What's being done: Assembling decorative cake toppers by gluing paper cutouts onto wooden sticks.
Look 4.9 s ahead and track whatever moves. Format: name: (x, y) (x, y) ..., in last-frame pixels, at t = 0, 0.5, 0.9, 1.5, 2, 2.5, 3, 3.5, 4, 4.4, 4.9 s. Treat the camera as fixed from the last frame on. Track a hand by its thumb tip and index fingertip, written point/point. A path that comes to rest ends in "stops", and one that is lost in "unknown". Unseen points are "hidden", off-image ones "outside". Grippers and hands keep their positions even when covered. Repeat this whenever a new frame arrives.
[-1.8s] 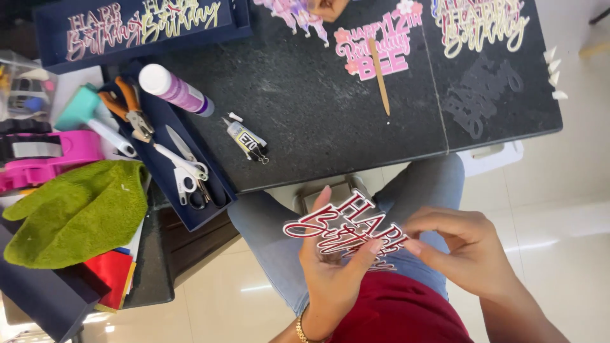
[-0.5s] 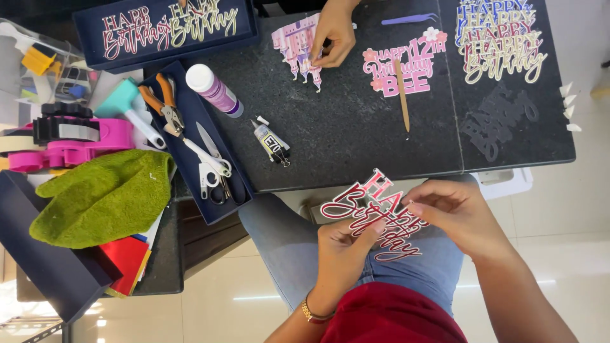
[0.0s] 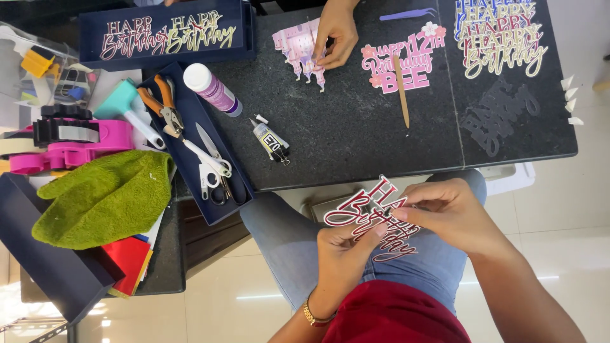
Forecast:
red Happy Birthday cake topper: (377, 219) (378, 220) (377, 225) (379, 224) (366, 198) (371, 201) (371, 207) (363, 204) (353, 209) (345, 206) (340, 206)
left hand: (384, 227)/(380, 238) (361, 222)/(365, 214) (346, 217)/(355, 222) (345, 218)/(355, 218) (320, 212)/(330, 226) (366, 220)/(352, 200) (370, 222)/(363, 209) (374, 223)/(362, 209) (369, 220)/(352, 212) (362, 218)/(340, 201) (357, 217)/(333, 199)
right hand: (393, 213)/(397, 220) (394, 215)/(390, 210) (391, 216)/(388, 217) (392, 214)/(391, 215) (440, 214)/(403, 180) (395, 224)/(395, 216) (396, 226)/(395, 222) (393, 235)/(394, 203) (400, 227)/(399, 229) (387, 239)/(385, 228) (385, 235)/(384, 228)

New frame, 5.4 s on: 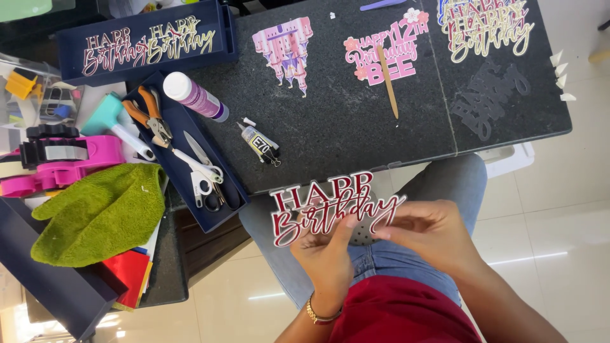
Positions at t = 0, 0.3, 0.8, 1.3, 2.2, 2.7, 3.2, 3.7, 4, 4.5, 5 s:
red Happy Birthday cake topper: (332, 208) (340, 209) (342, 205) (351, 195) (361, 210) (351, 207) (366, 206) (341, 148) (335, 144) stops
left hand: (352, 217)/(329, 217) (359, 218)/(331, 198) (361, 215)/(328, 189) (350, 213)/(337, 196) (315, 206)/(319, 197) (301, 198)/(303, 200) (273, 201)/(278, 221) (255, 183)/(259, 191) (98, 69)/(91, 57) (179, 36)/(166, 27) (175, 37)/(167, 28)
right hand: (378, 236)/(376, 221) (374, 220)/(377, 225) (375, 218)/(374, 218) (380, 206)/(380, 201) (379, 211)/(382, 211) (373, 210)/(376, 209) (380, 203)/(380, 199) (346, 148)/(354, 135) (367, 137)/(374, 117) (392, 138)/(395, 133) (388, 138)/(390, 133)

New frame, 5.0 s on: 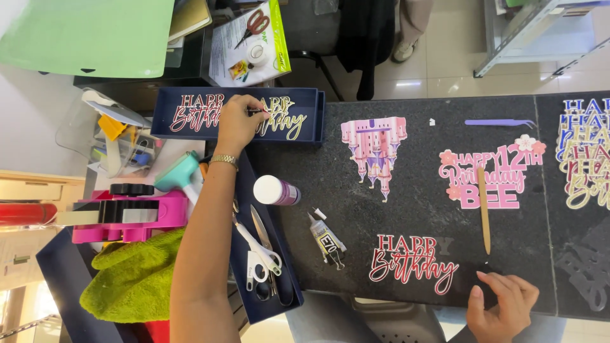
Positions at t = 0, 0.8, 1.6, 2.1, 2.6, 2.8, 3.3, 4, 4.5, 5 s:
small letter Y cutout: (261, 111) (263, 112) (254, 111) (226, 103) outside outside outside outside (308, 318) outside
E7000 glue tube with binder clip: (326, 239) (326, 239) (326, 239) (326, 239) (326, 239) (326, 239) (326, 239) (326, 239) (321, 247) outside
left hand: (268, 116)/(263, 107) (264, 116)/(262, 109) (263, 115)/(256, 110) (219, 102)/(223, 99) outside outside outside outside (315, 327)/(317, 316) outside
right hand: (479, 282)/(481, 275) (476, 284)/(476, 275) (481, 321)/(476, 303) unknown

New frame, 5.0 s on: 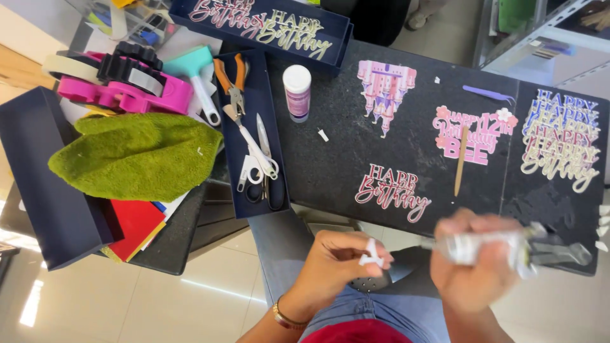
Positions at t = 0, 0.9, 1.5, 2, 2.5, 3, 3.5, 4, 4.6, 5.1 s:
small letter Y cutout: (372, 254) (429, 302) (426, 300) (426, 303) (424, 305) (432, 308) (430, 304) (347, 262) (311, 242) (406, 298)
E7000 glue tube with binder clip: (481, 248) (504, 320) (509, 333) (508, 340) outside outside outside (441, 215) (309, 167) (309, 167)
left hand: (381, 272)/(382, 254) (439, 320)/(438, 300) (438, 317)/(439, 299) (436, 314)/(439, 300) (433, 313)/(438, 298) (441, 318)/(443, 306) (438, 311)/(441, 302) (361, 272)/(358, 261) (322, 249)/(322, 239) (412, 313)/(390, 278)
right hand: (490, 240)/(478, 225) (532, 316)/(509, 295) (532, 327)/(512, 311) (530, 332)/(506, 318) (530, 335)/(513, 324) outside/(514, 329) outside/(511, 333) (423, 217)/(435, 199) (342, 182)/(320, 167) (426, 322)/(419, 276)

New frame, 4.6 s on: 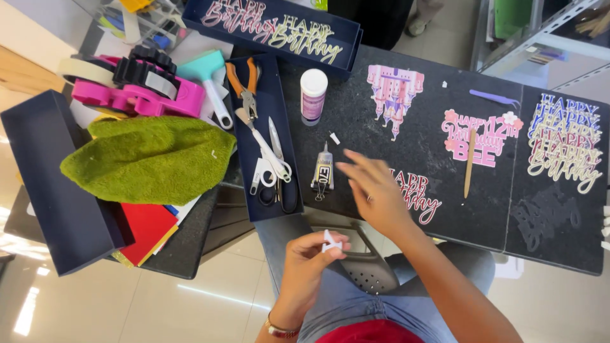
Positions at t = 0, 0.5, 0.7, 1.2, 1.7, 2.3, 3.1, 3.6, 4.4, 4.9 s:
small letter Y cutout: (331, 243) (432, 298) (454, 316) outside (502, 339) (445, 179) (433, 178) stops
left hand: (343, 250)/(342, 240) (440, 312)/(414, 278) (462, 332)/(434, 294) outside/(451, 316) (451, 341)/(452, 297) (430, 191)/(434, 178) (432, 186)/(438, 169) stops
right hand: (360, 183)/(339, 168) (457, 321)/(448, 276) (468, 338)/(472, 297) outside/(496, 333) outside/(526, 323) (449, 191)/(453, 175) (442, 182)/(442, 167) (450, 181)/(450, 172) (446, 185)/(443, 176) (445, 184)/(444, 173)

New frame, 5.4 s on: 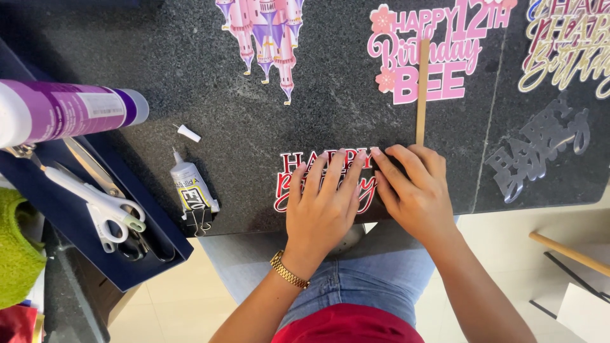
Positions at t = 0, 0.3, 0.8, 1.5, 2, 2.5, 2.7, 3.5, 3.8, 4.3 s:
red Happy Birthday cake topper: (326, 181) (326, 181) (326, 181) (340, 192) (376, 223) (373, 314) outside outside outside outside
small letter Y cutout: (365, 158) (365, 158) (365, 158) (378, 173) (417, 211) outside outside outside outside outside
left hand: (356, 185)/(363, 154) (356, 185)/(363, 154) (355, 184)/(363, 153) (344, 233)/(306, 180) (350, 273)/(330, 226) outside outside outside outside outside
right hand: (379, 167)/(373, 153) (375, 178)/(369, 167) (373, 170)/(372, 153) (382, 241)/(373, 232) (396, 245)/(397, 243) outside outside outside outside outside

